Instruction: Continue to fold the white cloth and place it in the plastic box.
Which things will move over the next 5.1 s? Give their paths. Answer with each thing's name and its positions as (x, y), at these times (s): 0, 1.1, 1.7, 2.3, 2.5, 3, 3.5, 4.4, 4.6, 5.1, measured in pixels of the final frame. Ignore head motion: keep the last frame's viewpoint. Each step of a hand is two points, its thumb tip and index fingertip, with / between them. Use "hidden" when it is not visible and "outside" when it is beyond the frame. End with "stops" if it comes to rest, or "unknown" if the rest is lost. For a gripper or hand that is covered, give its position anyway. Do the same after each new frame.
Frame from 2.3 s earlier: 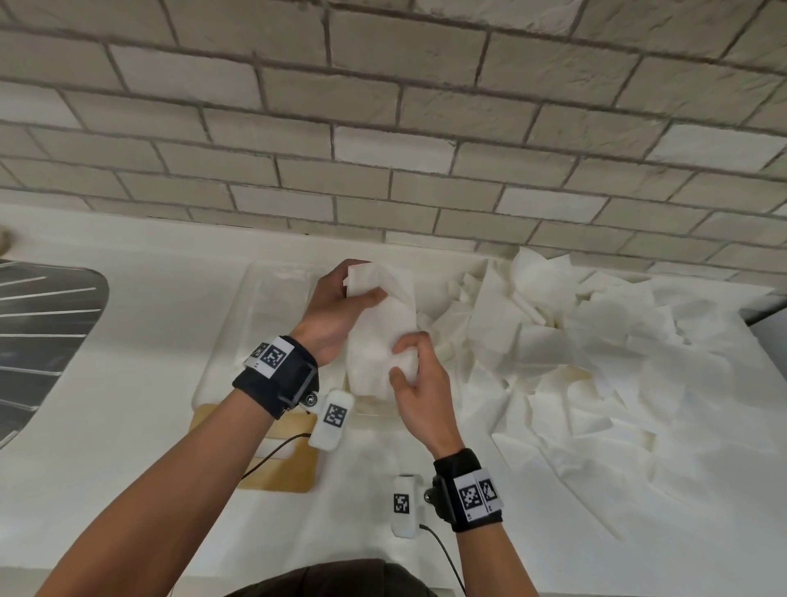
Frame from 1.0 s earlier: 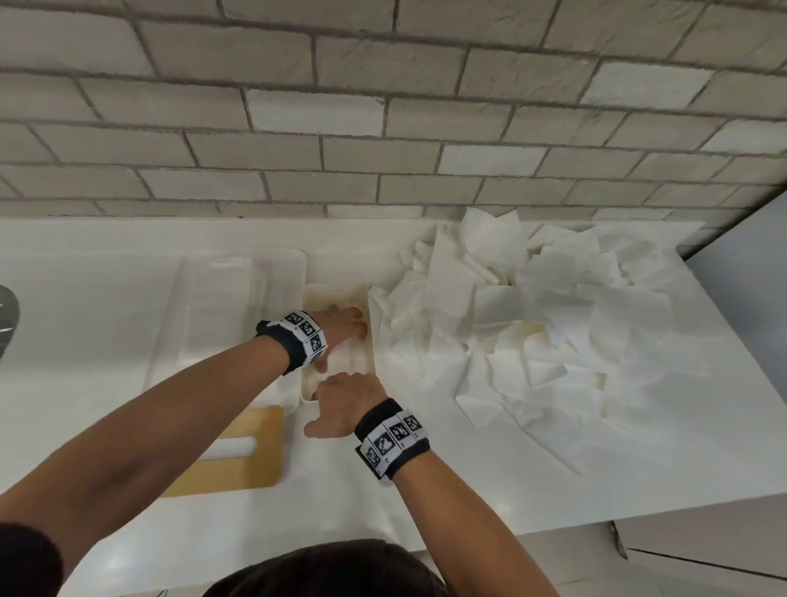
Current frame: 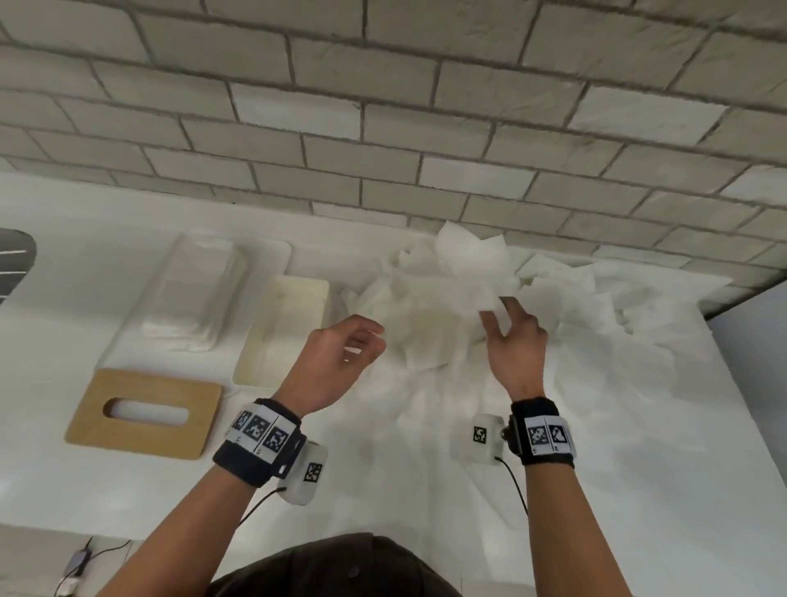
white cloth sheet: hidden (306, 330) (280, 333) hidden hidden hidden hidden hidden hidden hidden
white cloth sheet: hidden (177, 284) (136, 320) (253, 305) (271, 324) (289, 339) (289, 339) hidden hidden hidden
white cloth sheet: hidden hidden hidden hidden hidden hidden hidden (410, 350) (292, 351) (280, 331)
white cloth sheet: hidden hidden hidden hidden hidden hidden (518, 362) (331, 310) (194, 309) (133, 300)
left hand: (383, 342)/(384, 333) (193, 273)/(190, 270) (136, 306)/(138, 278) (254, 297)/(237, 254) (256, 331)/(251, 288) (278, 346)/(284, 319) (469, 364)/(447, 374) (303, 288)/(303, 275) (165, 278)/(167, 262) (103, 273)/(108, 253)
right hand: (488, 310)/(493, 301) (315, 312)/(317, 314) (299, 339)/(299, 321) (279, 331)/(271, 304) (289, 349)/(293, 335) (400, 348)/(410, 331) (543, 352)/(546, 353) (434, 332)/(439, 303) (314, 319)/(301, 269) (288, 349)/(297, 320)

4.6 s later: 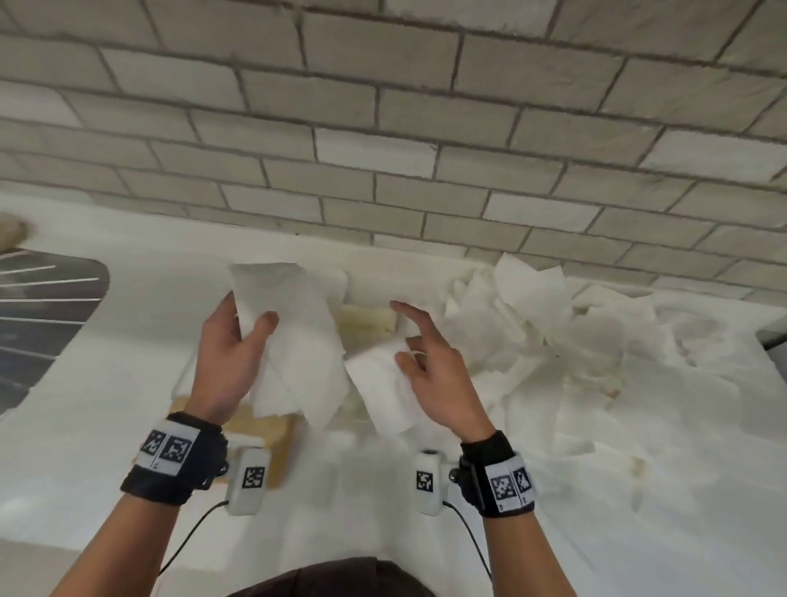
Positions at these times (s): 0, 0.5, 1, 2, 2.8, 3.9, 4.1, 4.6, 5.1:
white cloth sheet: (386, 385) (349, 360) hidden hidden hidden hidden hidden hidden hidden
white cloth sheet: (298, 345) (238, 335) (289, 326) (345, 361) hidden hidden hidden hidden hidden
white cloth sheet: hidden hidden hidden (238, 304) (334, 357) (385, 367) (385, 367) (385, 367) hidden
white cloth sheet: hidden hidden hidden hidden hidden hidden (531, 314) (496, 394) (456, 335)
left hand: (272, 315)/(275, 300) (213, 309)/(217, 290) (270, 286)/(264, 283) (261, 292)/(260, 276) (332, 337)/(342, 317) (468, 374)/(447, 334) (501, 325)/(443, 271) (489, 355)/(474, 352) (464, 321)/(450, 309)
right hand: (404, 354)/(395, 306) (359, 379)/(364, 350) (307, 336)/(326, 324) (365, 370)/(359, 337) (353, 384)/(362, 371) (528, 307)/(527, 299) (558, 285)/(549, 278) (510, 364)/(531, 363) (554, 369)/(554, 368)

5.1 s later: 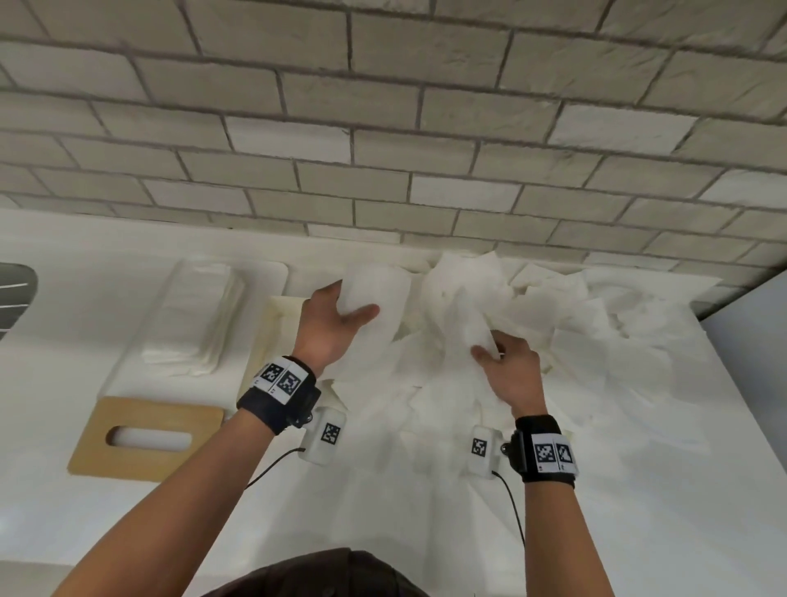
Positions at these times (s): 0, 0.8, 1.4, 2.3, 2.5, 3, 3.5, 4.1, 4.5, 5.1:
white cloth sheet: (467, 335) (319, 332) (240, 320) (232, 373) (232, 373) hidden hidden hidden hidden hidden
white cloth sheet: hidden (271, 340) (112, 328) (184, 329) (235, 301) (274, 339) (242, 381) hidden hidden hidden
white cloth sheet: (370, 318) (260, 347) (123, 329) (151, 318) (166, 318) (162, 309) (195, 303) (264, 347) (285, 367) (272, 329)
left hand: (376, 303)/(365, 292) (275, 286)/(292, 290) (123, 308)/(126, 301) (168, 289)/(189, 296) (148, 292)/(171, 303) (143, 290)/(161, 288) (181, 278)/(207, 284) (262, 297)/(271, 288) (291, 399)/(315, 344) (343, 364)/(338, 299)
right hand: (475, 346)/(476, 346) (330, 290)/(336, 285) (281, 322)/(299, 293) (241, 304)/(252, 286) (272, 259)/(273, 257) (292, 379)/(282, 379) (277, 314)/(275, 312) (290, 374)/(295, 364) (347, 351)/(344, 343) (376, 339)/(377, 344)

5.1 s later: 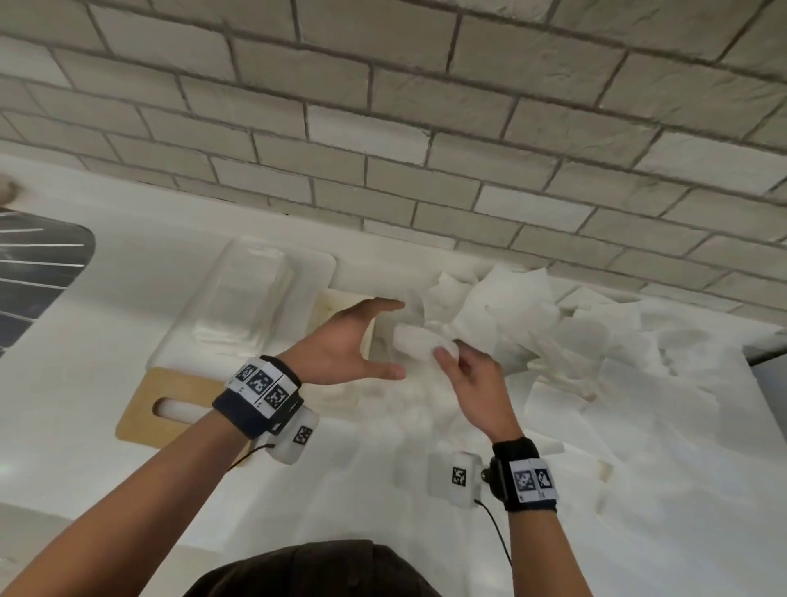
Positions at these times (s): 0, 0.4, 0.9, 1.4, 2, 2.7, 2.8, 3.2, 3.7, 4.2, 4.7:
white cloth sheet: (422, 345) (400, 308) (333, 341) (342, 351) (342, 351) hidden hidden hidden hidden hidden hidden
white cloth sheet: hidden hidden hidden hidden (493, 360) (345, 334) (329, 341) (328, 350) (343, 352) (343, 352) hidden
white cloth sheet: hidden hidden hidden hidden hidden hidden hidden hidden hidden (466, 409) (362, 339)
left hand: (407, 371)/(404, 304) (390, 308)/(384, 297) (308, 365)/(314, 311) (338, 350)/(344, 328) (466, 360)/(439, 332) (335, 325)/(317, 296) (313, 328)/(302, 301) (318, 399)/(336, 338) (394, 407)/(394, 376) (460, 428)/(459, 405) (361, 332)/(347, 295)
right hand: (436, 348)/(433, 353) (412, 327)/(455, 287) (334, 368)/(341, 347) (459, 392)/(456, 356) (512, 343)/(510, 347) (357, 355)/(361, 322) (345, 360)/(354, 328) (340, 363)/(342, 338) (508, 476)/(490, 450) (534, 404)/(538, 368) (552, 358)/(536, 328)

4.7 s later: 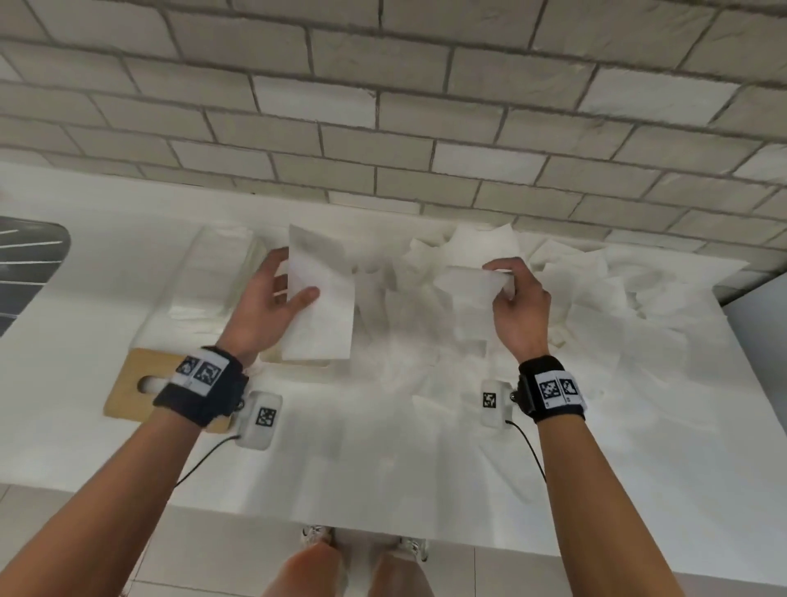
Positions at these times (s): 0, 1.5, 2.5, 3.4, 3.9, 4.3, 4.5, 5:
white cloth sheet: (473, 302) (288, 326) (288, 326) hidden hidden hidden hidden hidden
white cloth sheet: hidden hidden (349, 317) (294, 321) (305, 324) (306, 325) (315, 332) (315, 332)
left hand: (317, 288)/(302, 255) (273, 336)/(278, 324) (335, 304)/(340, 301) (300, 307)/(308, 303) (294, 314)/(310, 314) (319, 328)/(330, 323) (333, 306)/(338, 294) (454, 380)/(450, 368)
right hand: (508, 301)/(489, 273) (415, 354)/(416, 330) (369, 317)/(368, 327) (310, 340)/(313, 321) (268, 348)/(296, 361) (276, 352)/(291, 353) (393, 348)/(384, 328) (522, 360)/(510, 342)

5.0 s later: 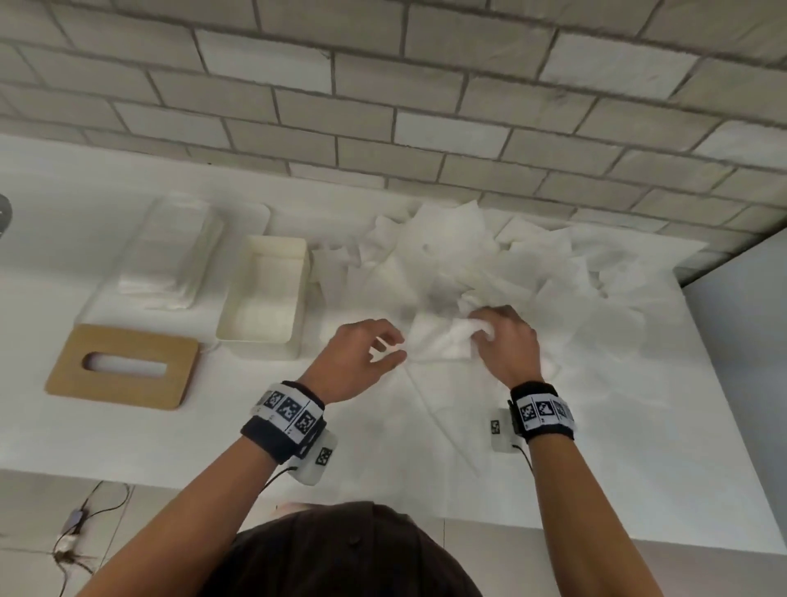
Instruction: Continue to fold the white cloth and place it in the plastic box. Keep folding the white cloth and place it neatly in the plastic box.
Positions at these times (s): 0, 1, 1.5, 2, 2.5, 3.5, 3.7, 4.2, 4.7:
white cloth sheet: (445, 336) (272, 279) (270, 294) hidden hidden hidden hidden hidden hidden
white cloth sheet: hidden (425, 320) (384, 322) (260, 300) (247, 302) hidden hidden hidden hidden
white cloth sheet: hidden hidden hidden hidden (15, 212) (198, 279) (213, 285) (239, 303) (239, 303)
white cloth sheet: hidden hidden hidden hidden hidden hidden hidden (389, 340) (318, 307)
left hand: (405, 354)/(402, 343) (265, 250)/(253, 234) (269, 280)/(258, 228) (237, 243)/(249, 228) (132, 205)/(140, 209) (252, 258)/(262, 253) (263, 309)/(283, 275) (286, 295)/(289, 268) (299, 270)/(285, 215)
right hand: (479, 336)/(468, 318) (439, 296)/(441, 291) (387, 310)/(393, 289) (276, 274)/(269, 268) (270, 288)/(261, 261) (263, 315)/(274, 299) (254, 319)/(271, 303) (397, 358)/(407, 336) (303, 273)/(315, 272)

